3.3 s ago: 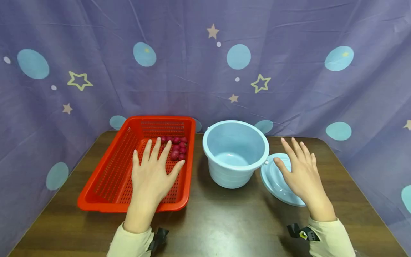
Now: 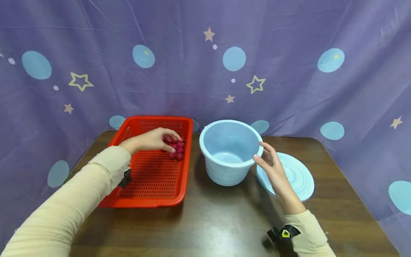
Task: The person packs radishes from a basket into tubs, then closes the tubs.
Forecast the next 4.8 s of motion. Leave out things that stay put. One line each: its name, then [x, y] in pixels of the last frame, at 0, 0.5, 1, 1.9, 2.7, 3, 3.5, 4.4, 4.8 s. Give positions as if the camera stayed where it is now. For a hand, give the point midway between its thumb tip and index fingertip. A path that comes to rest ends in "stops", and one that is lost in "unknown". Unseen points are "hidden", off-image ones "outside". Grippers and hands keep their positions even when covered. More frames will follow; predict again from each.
red radish: [173, 155] [173, 155] [173, 153] [180, 152] [192, 141] [202, 138] [213, 140] hidden hidden
left hand: [173, 146] [170, 153] [169, 155] [176, 153] [190, 143] [199, 140] [210, 142] [205, 143] [190, 143]

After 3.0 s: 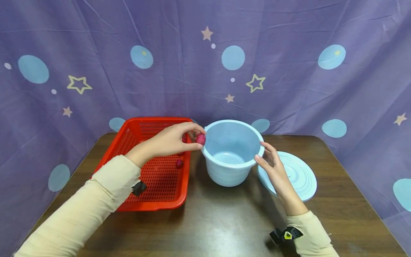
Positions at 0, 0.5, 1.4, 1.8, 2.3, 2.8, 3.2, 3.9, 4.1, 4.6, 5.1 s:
red radish: [201, 139] [212, 141] hidden hidden hidden hidden hidden hidden hidden hidden hidden
red radish: [179, 163] [179, 163] [179, 163] [179, 163] [179, 163] [179, 163] [178, 162] [175, 160] [176, 158] [180, 146] [184, 135]
left hand: [199, 141] [210, 143] [205, 144] [190, 144] [179, 147] [176, 157] [175, 164] [173, 163] [173, 163] [178, 149] [186, 140]

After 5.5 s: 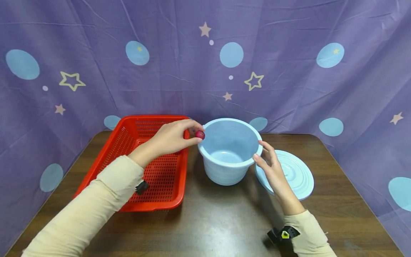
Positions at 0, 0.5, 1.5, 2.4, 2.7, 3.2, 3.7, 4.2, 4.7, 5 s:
red radish: [200, 135] [214, 143] hidden hidden hidden hidden hidden hidden hidden hidden
red radish: hidden hidden hidden [161, 147] [161, 147] [161, 147] [159, 145] [158, 137] [165, 130] [176, 130]
left hand: [198, 136] [212, 144] [183, 134] [157, 142] [158, 146] [159, 147] [156, 144] [154, 136] [162, 129] [173, 130]

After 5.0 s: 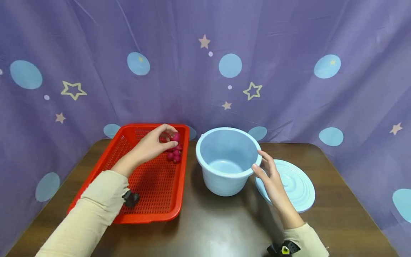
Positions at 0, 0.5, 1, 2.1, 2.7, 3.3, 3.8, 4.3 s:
red radish: [175, 138] [204, 145] [212, 150] [231, 163] stops
left hand: [172, 138] [200, 147] [210, 150] [199, 141] [176, 139] [168, 154] [167, 156] [168, 151]

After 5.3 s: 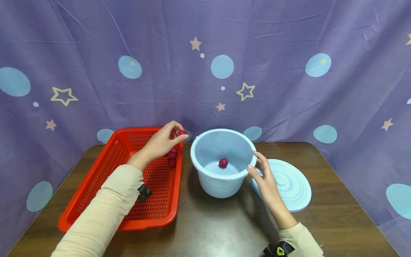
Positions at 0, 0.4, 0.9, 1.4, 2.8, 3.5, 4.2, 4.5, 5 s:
red radish: [182, 134] [200, 140] [209, 150] hidden hidden hidden hidden hidden hidden
red radish: [172, 163] [172, 163] [172, 163] [172, 163] [172, 163] [170, 163] [172, 150] [170, 143] [182, 139]
left hand: [181, 135] [198, 141] [207, 153] [204, 148] [170, 161] [167, 164] [169, 150] [168, 143] [180, 140]

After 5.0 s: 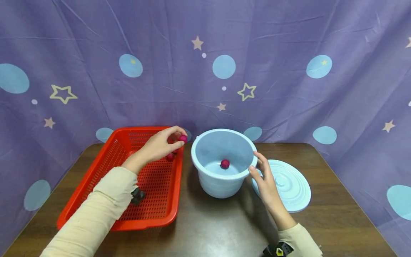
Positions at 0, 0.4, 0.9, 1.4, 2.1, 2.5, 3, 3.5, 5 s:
red radish: [183, 138] [197, 140] [214, 148] [217, 150] [223, 170] stops
left hand: [181, 140] [195, 141] [212, 148] [214, 150] [198, 136] [183, 136] [172, 140] [167, 148] [167, 159]

